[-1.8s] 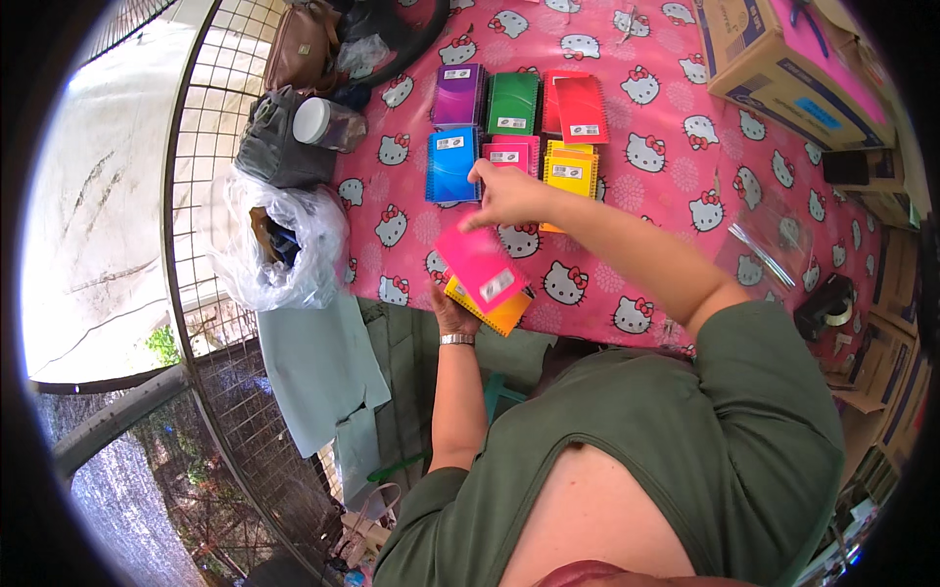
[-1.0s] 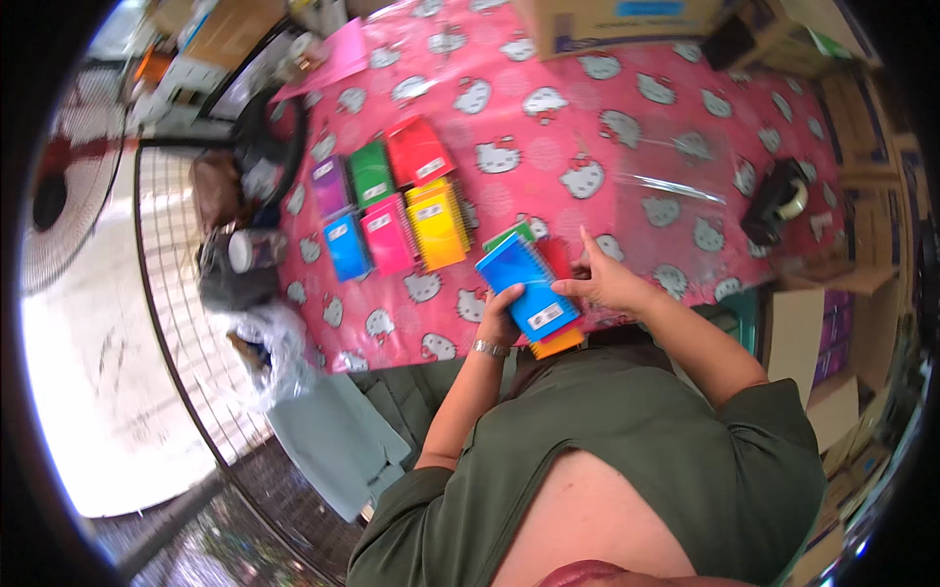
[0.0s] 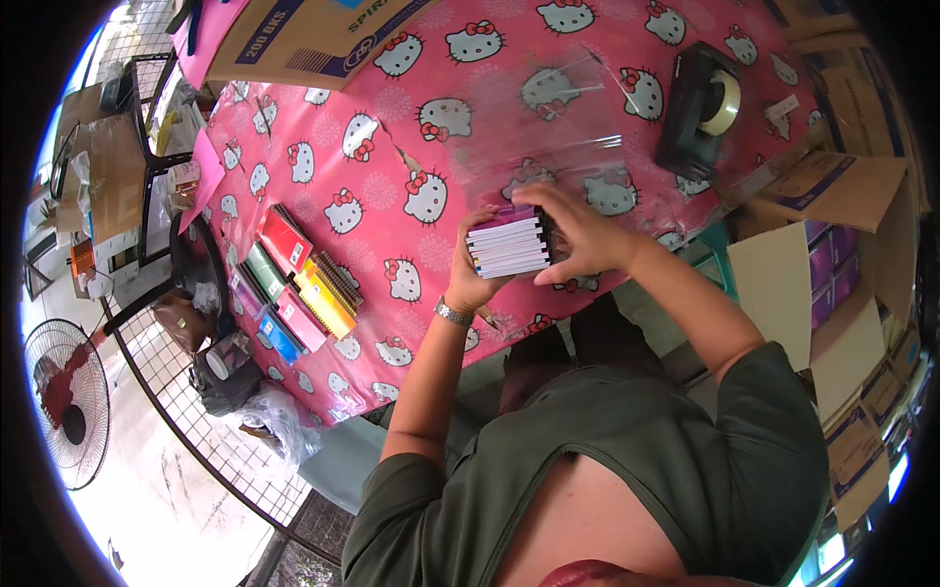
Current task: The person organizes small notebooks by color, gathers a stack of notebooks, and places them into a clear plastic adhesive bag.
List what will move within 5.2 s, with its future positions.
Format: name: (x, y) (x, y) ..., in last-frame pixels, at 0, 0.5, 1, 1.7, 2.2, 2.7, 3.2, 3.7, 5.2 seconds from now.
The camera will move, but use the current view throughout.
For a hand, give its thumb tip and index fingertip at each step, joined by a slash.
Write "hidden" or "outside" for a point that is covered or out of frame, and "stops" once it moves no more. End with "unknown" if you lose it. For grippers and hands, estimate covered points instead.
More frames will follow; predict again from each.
stack of small spiral notebooks: (508, 244) (514, 256) (517, 247) (519, 247) (542, 165) (528, 154) (547, 157) stops
clear plastic wrapper: (543, 154) (543, 154) (543, 154) (543, 154) (543, 154) (537, 196) (552, 200) (545, 164) (533, 124)
left hand: (523, 271)/(487, 212) (508, 276)/(481, 246) (513, 272)/(486, 211) (534, 275)/(499, 222) (510, 263)/(507, 240) (521, 248)/(519, 240) (518, 248)/(521, 237) (464, 196)/(467, 188) (556, 210)/(556, 178)
right hand: (535, 272)/(517, 204) (487, 204)/(463, 189) (559, 236)/(530, 200) (534, 288)/(527, 209) (562, 148)/(584, 150) (551, 125)/(575, 151) (578, 238)/(597, 213) (621, 185)/(623, 171) (530, 83)/(531, 80)

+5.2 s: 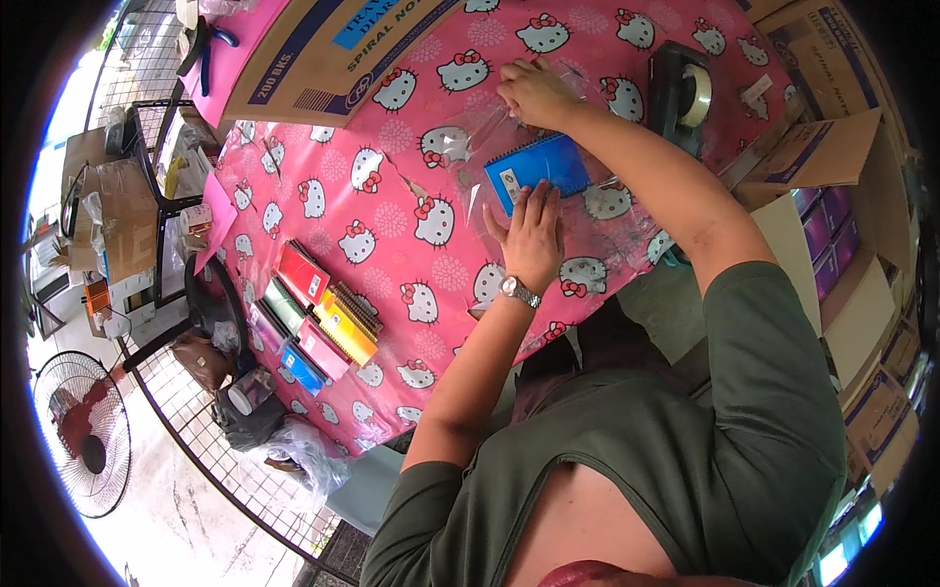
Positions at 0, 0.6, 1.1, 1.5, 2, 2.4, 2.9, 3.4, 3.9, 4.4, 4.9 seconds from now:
stack of small spiral notebooks: (536, 173) (536, 173) (536, 173) (536, 173) (536, 173) (536, 173) (536, 173) (536, 173) (514, 165) (521, 192) (518, 278)
clear plastic wrapper: (521, 144) (519, 166) (542, 168) (548, 170) (560, 175) (550, 162) (549, 156) (523, 158) (517, 165) (522, 193) (521, 281)
left hand: (554, 221)/(550, 191) (483, 144)/(487, 124) (484, 173)/(484, 153) (488, 196)/(492, 155) (510, 174)/(510, 151) (508, 182)/(503, 177) (528, 198)/(510, 162) (504, 196)/(502, 170) (509, 201)/(507, 168) (499, 224)/(495, 190) (483, 268)/(493, 237)
right hand: (514, 106)/(514, 103) (538, 182)/(531, 172) (535, 180)/(526, 168) (534, 181)/(528, 174) (578, 186)/(578, 166) (506, 238)/(511, 178) (671, 170)/(679, 161) (655, 174)/(654, 175) (520, 174)/(522, 151) (493, 153)/(524, 161) (552, 258)/(531, 238)

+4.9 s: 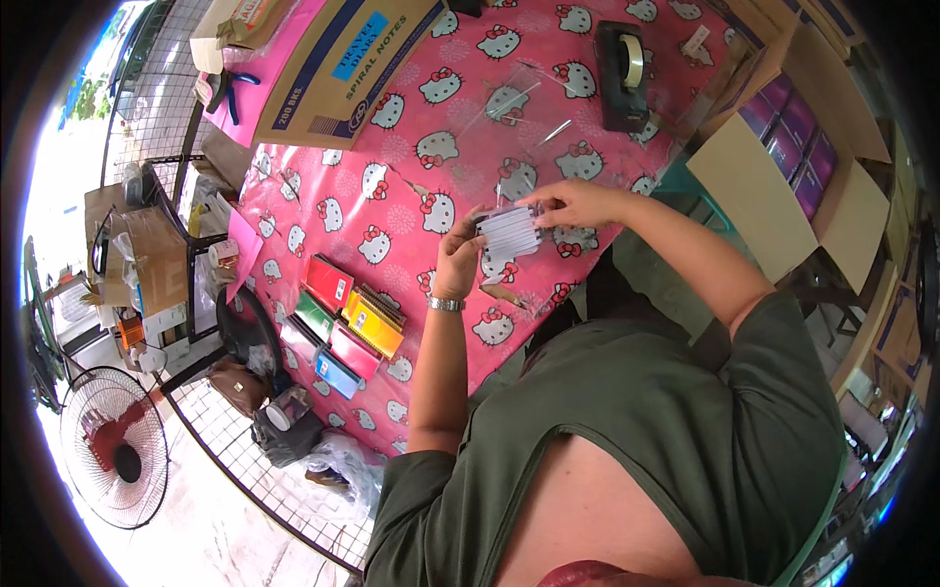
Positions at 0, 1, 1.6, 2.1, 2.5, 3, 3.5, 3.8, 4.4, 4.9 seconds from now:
stack of small spiral notebooks: (508, 233) (505, 224) (514, 227) (509, 227) (488, 248) (511, 242) (511, 240) (509, 243) (501, 232) (507, 234)
clear plastic wrapper: (508, 230) (496, 226) (509, 228) (512, 227) (492, 244) (512, 234) (512, 233) (508, 237) (500, 228) (506, 233)
left hand: (482, 239)/(487, 213) (495, 239)/(483, 233) (489, 228)/(488, 216) (482, 223)/(469, 206) (515, 279)/(511, 260) (476, 238)/(469, 230) (491, 238)/(499, 220) (490, 238)/(499, 221) (493, 244)/(486, 236) (487, 238)/(487, 222)
right hand: (539, 218)/(519, 207) (519, 211)/(521, 205) (616, 150)/(616, 146) (508, 216)/(512, 190) (524, 257)/(482, 212) (529, 231)/(519, 194) (530, 232)/(513, 211) (524, 234)/(517, 227) (521, 221)/(527, 218) (640, 113)/(639, 119)

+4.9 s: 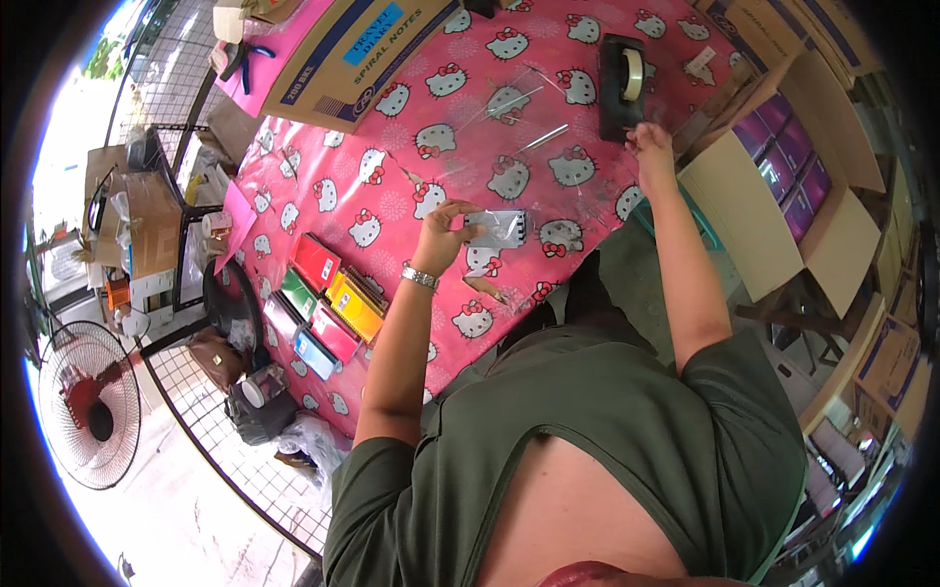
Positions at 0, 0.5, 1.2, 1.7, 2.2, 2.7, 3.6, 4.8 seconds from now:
stack of small spiral notebooks: (496, 229) (503, 230) (541, 211) (530, 212) stops
stack of small spiral notebooks: hidden hidden (271, 326) (274, 318) (269, 312) (262, 323) (347, 355) (360, 388)
clear plastic wrapper: (496, 229) (503, 230) (541, 211) (530, 212) stops
left hand: (477, 229)/(479, 214) (483, 220)/(487, 210) (510, 219)/(522, 211) (292, 305)/(286, 310) (287, 328)/(294, 322) (280, 334)/(277, 327) (374, 364)/(376, 346) (366, 403)/(373, 385)
right hand: (638, 125)/(637, 131) (494, 222)/(500, 196) (531, 227)/(528, 200) (307, 281)/(302, 260) (281, 308)/(268, 282) (280, 324)/(281, 310) (355, 288)/(356, 266) (323, 343)/(318, 319)

